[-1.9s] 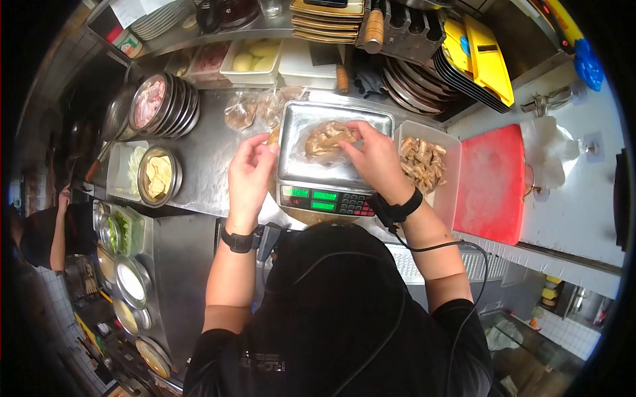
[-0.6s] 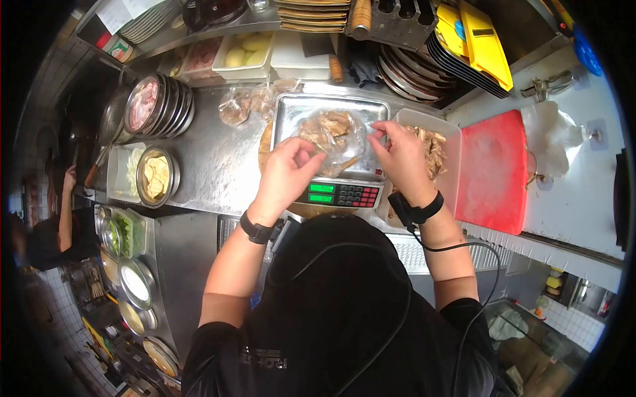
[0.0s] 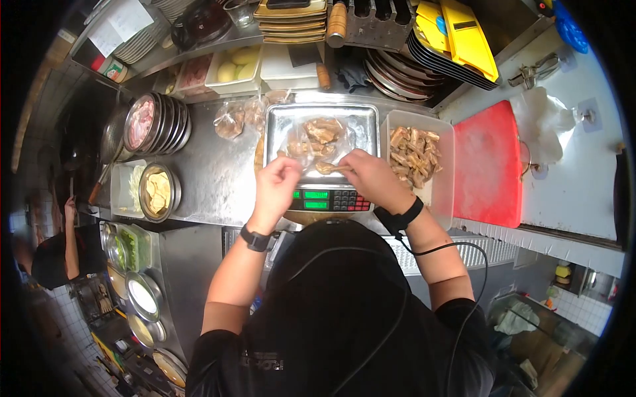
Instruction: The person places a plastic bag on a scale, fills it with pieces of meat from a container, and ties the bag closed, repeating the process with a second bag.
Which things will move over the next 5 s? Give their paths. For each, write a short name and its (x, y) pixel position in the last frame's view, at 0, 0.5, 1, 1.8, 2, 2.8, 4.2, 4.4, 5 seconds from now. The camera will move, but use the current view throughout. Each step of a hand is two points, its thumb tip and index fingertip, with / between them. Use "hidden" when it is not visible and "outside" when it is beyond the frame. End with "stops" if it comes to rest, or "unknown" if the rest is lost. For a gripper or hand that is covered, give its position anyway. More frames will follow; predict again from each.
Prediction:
clear plastic bag for meat: (316, 142) (312, 145) (311, 147) (314, 144) (329, 148) (313, 151) (318, 156) (314, 154) (199, 142)
piece of cooked meat: (329, 168) (381, 131) (306, 141) hidden hidden hidden hidden hidden hidden
left hand: (296, 168)/(300, 171) (270, 169)/(267, 163) (282, 155)/(277, 160) (312, 135)/(325, 130) (322, 144)/(336, 141) (327, 166)/(341, 176) (306, 156)/(321, 152) (338, 172)/(341, 156) (189, 132)/(189, 140)
right hand: (347, 172)/(343, 166) (393, 153)/(393, 145) (328, 152)/(323, 142) (349, 131)/(332, 104) (354, 148)/(341, 116) (340, 171)/(331, 126) (346, 166)/(342, 136) (348, 171)/(344, 141) (443, 199)/(458, 176)

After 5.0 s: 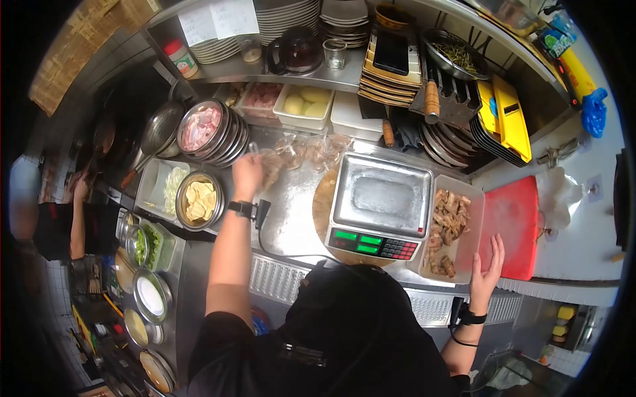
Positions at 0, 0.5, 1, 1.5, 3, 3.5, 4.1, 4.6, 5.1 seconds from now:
clear plastic bag for meat: (268, 167) (280, 153) (262, 152) stops
clear plastic bag for meat: hidden hidden hidden hidden (471, 212) (401, 167) (376, 179) (394, 210) (407, 203)
left hand: (262, 155)/(257, 161) (268, 145)/(270, 140) (266, 185)/(270, 182) (265, 195)/(269, 189) (296, 200)/(298, 187) (387, 177)/(401, 189) (363, 180)/(370, 192) (378, 208)/(380, 206) (377, 180)/(380, 180)
right hand: (479, 255)/(493, 237) (519, 242)/(529, 231) (549, 206)/(551, 203) (546, 208)/(550, 204) (468, 230)/(460, 222) (443, 173)/(437, 163) (404, 195)/(399, 187) (393, 206)/(392, 199) (425, 217)/(431, 211)

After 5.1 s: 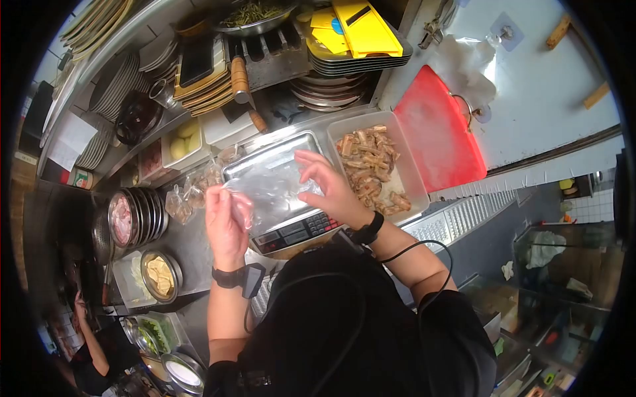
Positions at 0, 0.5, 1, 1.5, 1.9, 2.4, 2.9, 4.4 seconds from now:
clear plastic bag for meat: (268, 191) (311, 187) (279, 192) stops
piece of cooked meat: hidden hidden hidden hidden hidden (374, 183) (280, 194) (275, 201)
left hand: (222, 192)/(226, 190) (273, 222)/(286, 221) (253, 205)/(251, 190) (251, 208)/(248, 193) (256, 210)/(249, 191) (268, 214)/(255, 192) (273, 223)/(262, 188) (257, 222)/(244, 193)
right hand: (302, 189)/(303, 179) (354, 164)/(339, 158) (402, 212)/(396, 202) (389, 209)/(390, 204) (388, 198)/(390, 194) (380, 176)/(376, 173) (302, 199)/(300, 181) (371, 174)/(377, 164)

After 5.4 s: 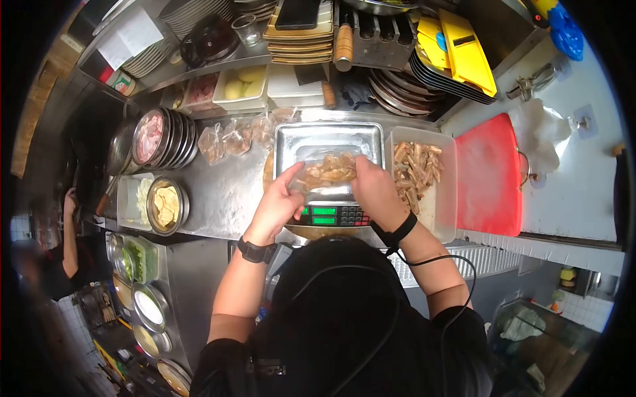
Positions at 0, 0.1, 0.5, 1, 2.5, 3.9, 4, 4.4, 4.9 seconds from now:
clear plastic bag for meat: (326, 172) (327, 171) (328, 157) (320, 164) (329, 174) (329, 172) (327, 174) (322, 169) (323, 176)
piece of cooked meat: hidden hidden hidden hidden hidden (429, 156) (413, 169) (312, 181) (320, 186)
left hand: (302, 202)/(302, 166) (304, 197)/(304, 165) (298, 189)/(301, 150) (295, 191)/(304, 151) (297, 190)/(287, 184) (286, 191)/(277, 186) (286, 189)/(277, 184) (274, 190)/(267, 185) (282, 194)/(275, 189)
right hand: (361, 177)/(358, 166) (362, 176)/(360, 166) (373, 165)/(370, 157) (343, 172)/(336, 165) (437, 189)/(439, 179) (439, 164)/(443, 157) (427, 175)/(433, 164) (327, 214)/(319, 205) (362, 184)/(366, 177)

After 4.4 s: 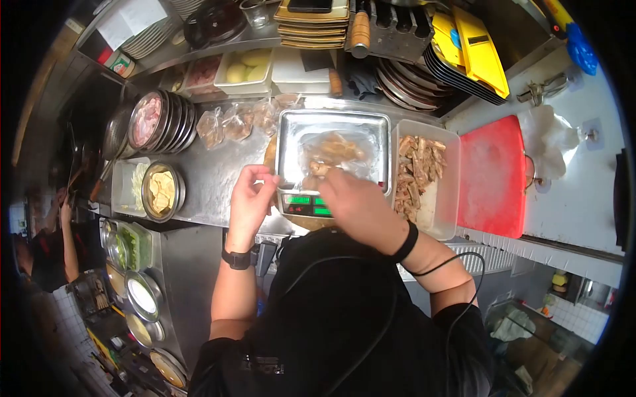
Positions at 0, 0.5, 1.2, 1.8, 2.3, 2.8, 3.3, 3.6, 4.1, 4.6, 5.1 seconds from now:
clear plastic bag for meat: (330, 159) (329, 166) (334, 166) (340, 166) stops
left hand: (278, 179)/(270, 173) (285, 183)/(278, 177) (302, 193)/(292, 192) (292, 179)/(285, 183) (293, 176)/(286, 181) (289, 178)/(284, 183) (292, 174)/(285, 180) (297, 177)/(290, 183) (292, 176)/(286, 182) (293, 176)/(287, 183) (297, 177)/(291, 183)
right hand: (334, 206)/(326, 196) (372, 176)/(378, 169) (436, 160)/(444, 152) (423, 207)/(423, 205) (394, 223)/(393, 207) (412, 206)/(410, 198) (427, 196)/(423, 188) (439, 191)/(437, 178) (436, 177)/(436, 170) (417, 206)/(417, 202) (416, 212)/(412, 200)

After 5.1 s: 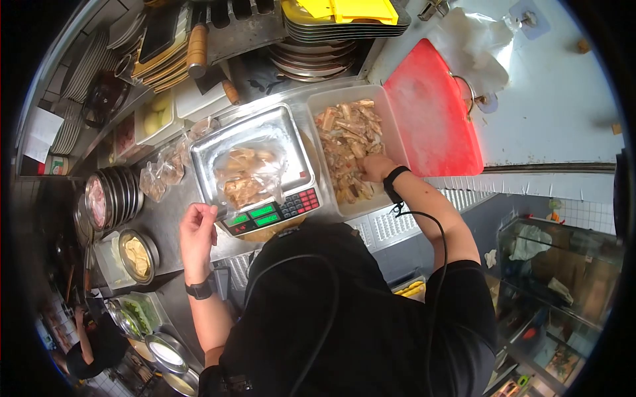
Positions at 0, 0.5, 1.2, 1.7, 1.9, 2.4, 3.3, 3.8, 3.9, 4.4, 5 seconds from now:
clear plastic bag for meat: (248, 177) (249, 177) (230, 183) (240, 179) (234, 183) (215, 177) (218, 190) (238, 186) (241, 186) (240, 185) (225, 190)
left hand: (212, 207)/(212, 213) (212, 206)/(211, 213) (213, 209)/(212, 215) (224, 217)/(217, 221) (233, 214)/(219, 218) (172, 178)/(180, 181) (242, 219)/(244, 212) (222, 209)/(221, 196) (219, 209)/(223, 195) (227, 198)/(222, 200) (223, 203)/(235, 192)
right hand: (364, 180)/(356, 169) (360, 180)/(355, 170) (248, 207)/(234, 189) (283, 185)/(288, 146) (266, 208)/(275, 155) (262, 135)/(257, 107) (243, 193)/(227, 164) (266, 189)/(248, 161) (262, 177)/(254, 157) (268, 152)/(255, 146) (239, 183)/(228, 155)

